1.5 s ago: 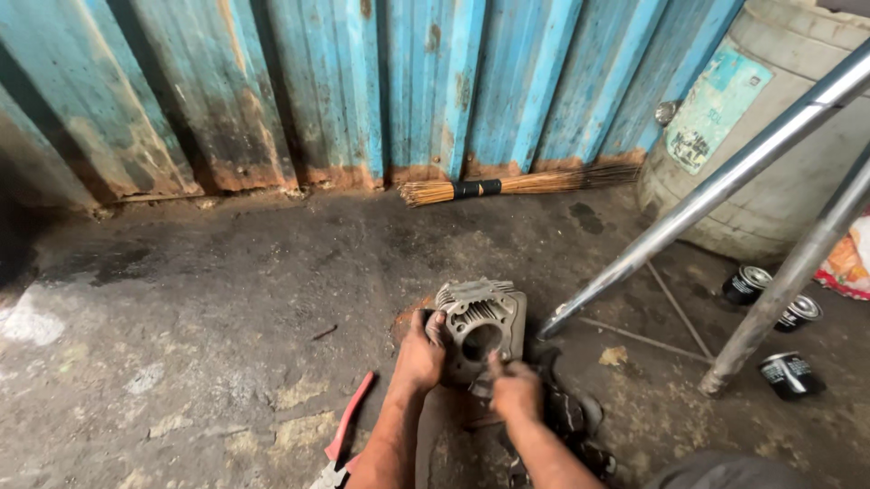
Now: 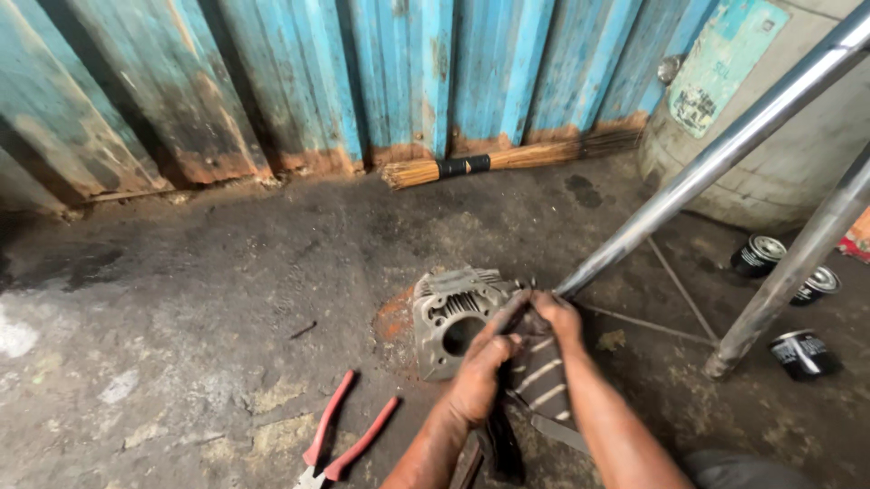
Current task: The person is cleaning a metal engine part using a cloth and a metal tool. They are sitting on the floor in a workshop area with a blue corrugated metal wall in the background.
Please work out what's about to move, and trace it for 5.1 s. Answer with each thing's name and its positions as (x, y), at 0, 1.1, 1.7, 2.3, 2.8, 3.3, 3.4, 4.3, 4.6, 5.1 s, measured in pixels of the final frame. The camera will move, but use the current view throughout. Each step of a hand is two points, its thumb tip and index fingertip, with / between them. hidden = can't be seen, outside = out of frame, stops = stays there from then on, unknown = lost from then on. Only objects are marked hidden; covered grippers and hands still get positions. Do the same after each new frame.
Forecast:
finned metal engine cylinder: (459, 323) (407, 347) (398, 326) (405, 319) (407, 325) (403, 328) (402, 328) (400, 329) (407, 328) (413, 327)
dark striped cloth: (534, 369) (541, 423) (485, 420) outside stops
small piece of sandpaper: hidden (577, 407) hidden hidden (566, 399) (525, 348) (515, 351) (427, 363) stops
left hand: (514, 338)/(526, 296) (358, 295)/(383, 298) (387, 314)/(375, 280) (394, 315)/(362, 263) (423, 307)/(365, 262) (421, 319)/(354, 271) (419, 313)/(354, 271) (416, 324)/(367, 268) (423, 323)/(371, 267) (431, 332)/(379, 268)
right hand: (544, 285)/(528, 289) (412, 426)/(437, 370) (499, 456)/(513, 378) (529, 440)/(533, 408) (582, 425)/(578, 395) (549, 354)/(536, 350) (534, 348)/(517, 347) (452, 426)/(433, 368) (465, 444)/(441, 369) (459, 408)/(440, 369)

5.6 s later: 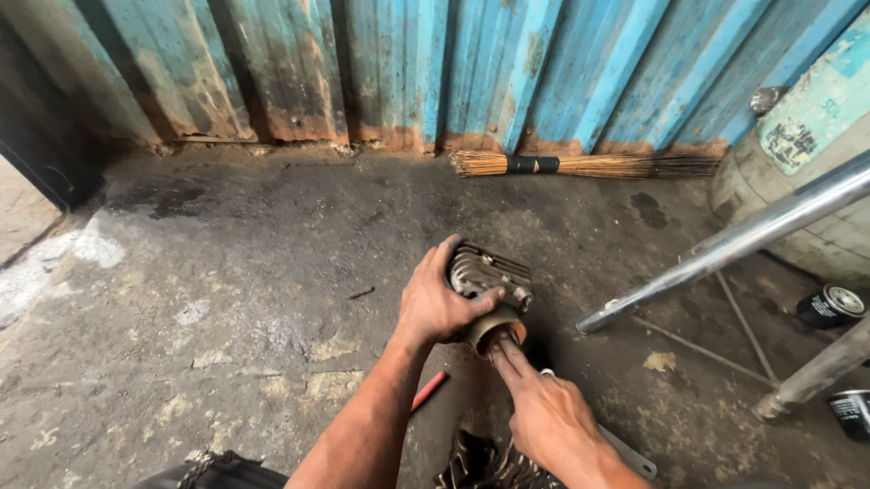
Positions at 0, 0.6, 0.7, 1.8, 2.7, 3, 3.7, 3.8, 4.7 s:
small piece of sandpaper: (498, 340) (501, 335) (502, 334) hidden (493, 339) (499, 334) (511, 321) hidden hidden
right hand: (525, 416)/(504, 348) (507, 399)/(497, 341) (525, 418)/(508, 350) (474, 411)/(491, 330) (482, 402)/(490, 334) (496, 415)/(499, 344) (535, 416)/(520, 342) (485, 410)/(501, 343) (492, 410)/(507, 338)

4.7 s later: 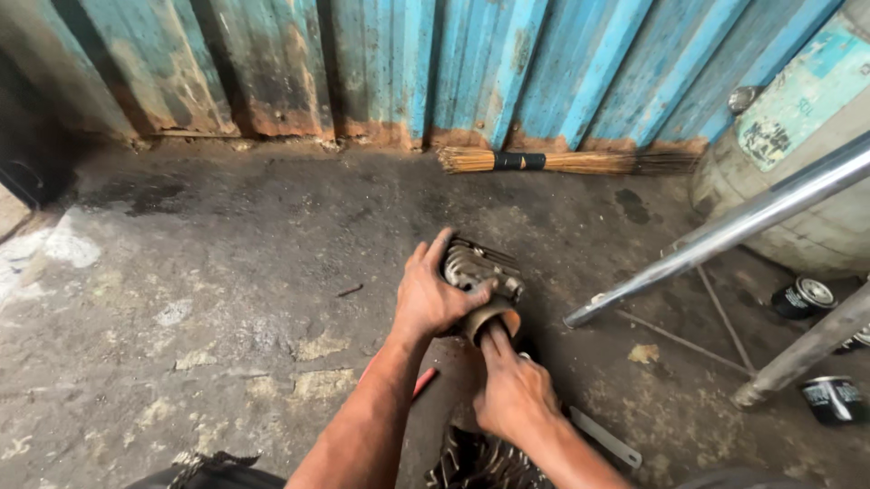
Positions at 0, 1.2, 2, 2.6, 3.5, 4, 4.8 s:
small piece of sandpaper: hidden (478, 329) (496, 317) (503, 311) hidden hidden (482, 340)
right hand: (480, 403)/(495, 331) (468, 394)/(484, 334) (515, 347)/(479, 311) (505, 347)/(484, 316) (468, 387)/(482, 324) (478, 418)/(493, 333) (472, 396)/(492, 337)

